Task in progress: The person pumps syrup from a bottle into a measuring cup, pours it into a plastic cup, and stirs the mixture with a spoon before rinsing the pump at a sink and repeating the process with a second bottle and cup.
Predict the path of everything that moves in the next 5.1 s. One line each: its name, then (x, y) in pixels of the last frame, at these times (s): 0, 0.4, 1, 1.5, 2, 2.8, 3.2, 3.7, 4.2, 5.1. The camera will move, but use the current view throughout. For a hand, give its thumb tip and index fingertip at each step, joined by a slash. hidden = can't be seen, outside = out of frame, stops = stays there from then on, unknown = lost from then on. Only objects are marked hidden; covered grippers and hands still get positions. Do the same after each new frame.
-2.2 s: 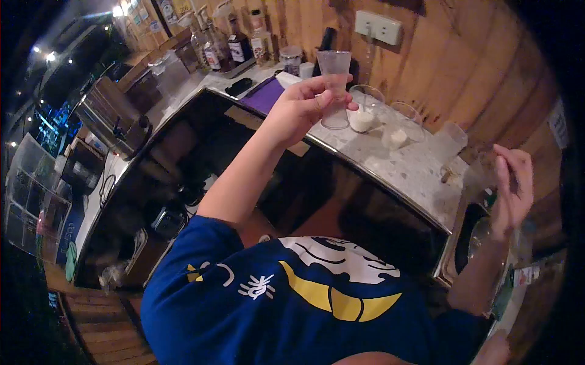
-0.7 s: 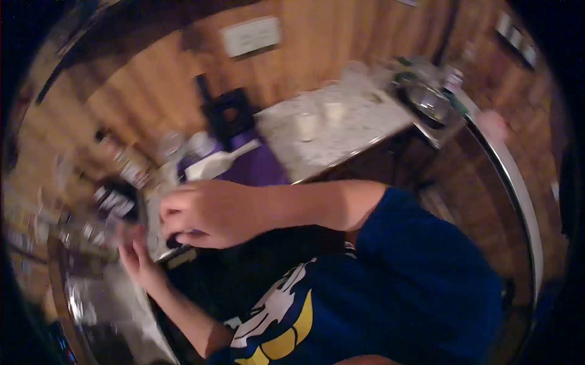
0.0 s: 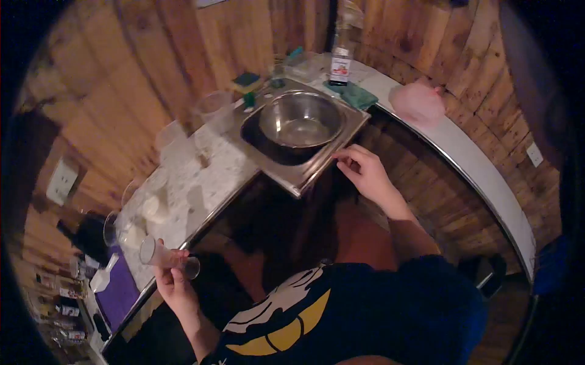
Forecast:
clear double-ended measuring cup: (169, 257) (250, 163) (330, 78) (349, 81) (352, 85) (352, 85) (352, 85) (352, 85) (352, 85) (367, 82)
clear glass vanilla syrup bottle: hidden (349, 53) (349, 53) (349, 53) (349, 53) (405, 47) (429, 72) (381, 89) (382, 111) (471, 96)
gold syrup pump: hidden hidden hidden hidden hidden (388, 9) (402, 25) (349, 46) (346, 66) hidden
left hand: (175, 266)/(159, 242) (255, 164)/(247, 156) (344, 84)/(337, 71) (356, 86)/(350, 79) (362, 87)/(348, 72) (398, 33)/(391, 28) (418, 23)/(409, 33) (372, 42)/(369, 51) (362, 67)/(339, 42) (379, 83)/(369, 82)
right hand: (341, 164)/(337, 157) (377, 112)/(373, 108) (399, 66)/(395, 62) (375, 52)/(371, 45) (338, 39)/(339, 33) (389, 23)/(382, 24) (403, 43)/(389, 46) (372, 111)/(358, 82) (378, 128)/(356, 105) (478, 89)/(472, 81)

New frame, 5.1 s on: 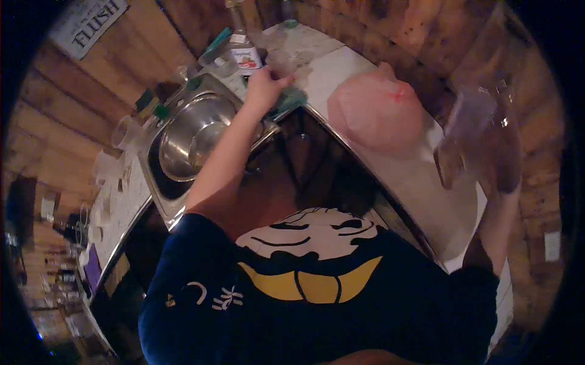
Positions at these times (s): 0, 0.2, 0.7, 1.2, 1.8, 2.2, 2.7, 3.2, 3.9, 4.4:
clear double-ended measuring cup: (282, 78) (252, 89) (123, 190) (123, 184) stops
clear glass vanilla syrup bottle: (471, 128) (474, 163) (395, 143) (185, 238) (144, 206) (121, 157) (126, 155) (144, 134) (156, 141) (165, 136)
gold syrup pump: hidden hidden hidden (127, 185) (76, 202) (69, 184) (83, 191) (88, 154) (73, 169) (61, 160)
left hand: (295, 79)/(282, 78) (268, 100)/(256, 96) (133, 185)/(128, 189) (95, 248)/(100, 215) (67, 211)/(77, 184) (62, 186)/(68, 175) (80, 192)/(86, 186) (47, 169)/(53, 164) (37, 174)/(43, 169) (26, 159)/(33, 157)
right hand: (493, 118)/(486, 91) (467, 134)/(470, 117) (398, 164)/(410, 133) (183, 254)/(166, 212) (149, 225)/(134, 173) (137, 169)/(120, 133) (141, 161)/(121, 134) (156, 147)/(142, 115) (167, 154)/(147, 127) (173, 153)/(160, 119)

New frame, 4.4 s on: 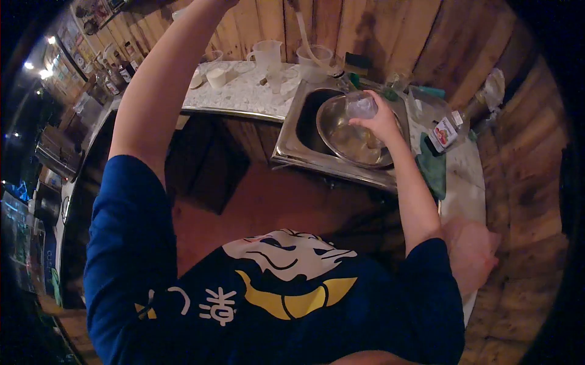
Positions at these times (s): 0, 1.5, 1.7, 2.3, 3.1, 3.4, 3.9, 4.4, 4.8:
clear glass vanilla syrup bottle: (362, 107) (356, 78) (342, 70) (319, 63) (312, 52) (312, 51) (307, 48) (304, 46) (304, 44)
gold syrup pump: (296, 7) (265, 120) stops
left hand: outside (276, 120)/(261, 114) stops
right hand: (351, 122)/(367, 91) (346, 90)/(361, 61) (336, 82)/(343, 51) (328, 78)/(315, 46) (327, 61)/(298, 37) (327, 58)/(295, 37) (322, 53)/(287, 36) (320, 50)/(283, 35) (321, 48)/(283, 34)

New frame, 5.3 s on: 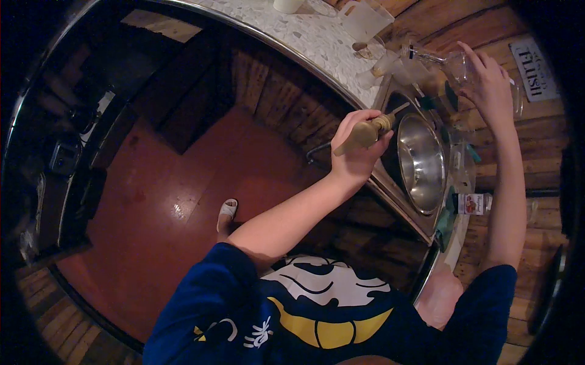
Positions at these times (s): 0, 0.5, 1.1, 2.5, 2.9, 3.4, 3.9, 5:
clear glass vanilla syrup bottle: (463, 72) (457, 83) (454, 88) (458, 86) (457, 85) (454, 88) hidden (441, 102)
right hand: (470, 88)/(461, 43) (459, 102)/(461, 58) (455, 104)/(459, 62) stops

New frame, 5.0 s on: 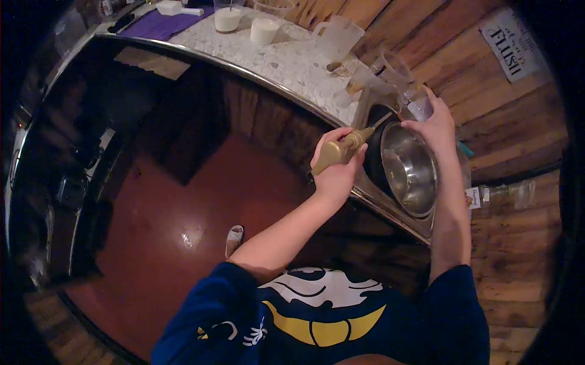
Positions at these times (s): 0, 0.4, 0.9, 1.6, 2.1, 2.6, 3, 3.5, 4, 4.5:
clear glass vanilla syrup bottle: (416, 106) (422, 102) (445, 126) (453, 156) (451, 160) (456, 169) (466, 180) (480, 195) (475, 231) (461, 271)
gold syrup pump: (353, 141) (353, 138) (350, 137) (365, 71) (388, 50) (522, 87) (543, 112) (524, 148) (526, 181) (534, 213)
left hand: (365, 148)/(347, 129) (363, 148)/(347, 131) (362, 144)/(348, 126) (381, 90)/(354, 40) (401, 80)/(385, 30) (537, 77)/(520, 47) (542, 130)/(535, 109) (522, 160)/(521, 139) (534, 188)/(527, 168) (543, 216)/(533, 205)
right hand: (406, 124)/(424, 86) (408, 114)/(433, 86) (432, 130)/(454, 112) (439, 168)/(468, 144) (437, 171)/(465, 144) (439, 179)/(473, 149) (452, 182)/(485, 164) (466, 195)/(499, 182) (462, 230)/(495, 219) (468, 283)/(471, 230)

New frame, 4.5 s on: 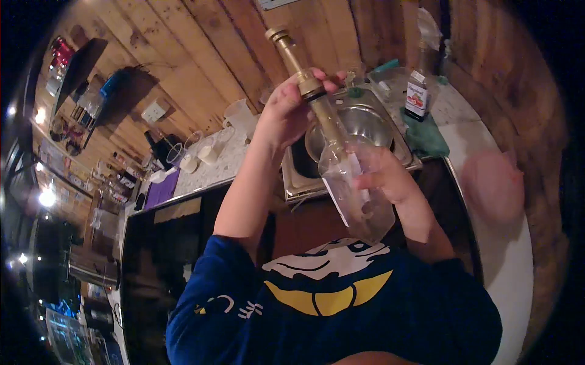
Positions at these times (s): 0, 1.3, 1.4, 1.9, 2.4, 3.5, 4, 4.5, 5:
clear glass vanilla syrup bottle: (355, 181) (200, 277) (180, 288) (147, 301) (136, 277) (114, 244) (103, 224) (117, 191) (119, 192)
gold syrup pump: (309, 84) (146, 239) (134, 248) (116, 274) (107, 243) (106, 226) (92, 208) (104, 170) (108, 174)
left hand: (287, 87)/(325, 69) (144, 226)/(157, 227) (126, 239)/(137, 235) (79, 258)/(96, 248) (88, 259)/(91, 242) (101, 220)/(104, 226) (88, 212)/(90, 207) (118, 247)/(118, 245) (125, 254)/(125, 252)
right hand: (351, 185)/(339, 146) (206, 277)/(197, 249) (187, 285)/(179, 260) (153, 293)/(149, 281) (138, 249)/(137, 273) (132, 243)/(130, 232) (114, 224)/(109, 208) (118, 192)/(116, 176) (122, 195)/(121, 179)

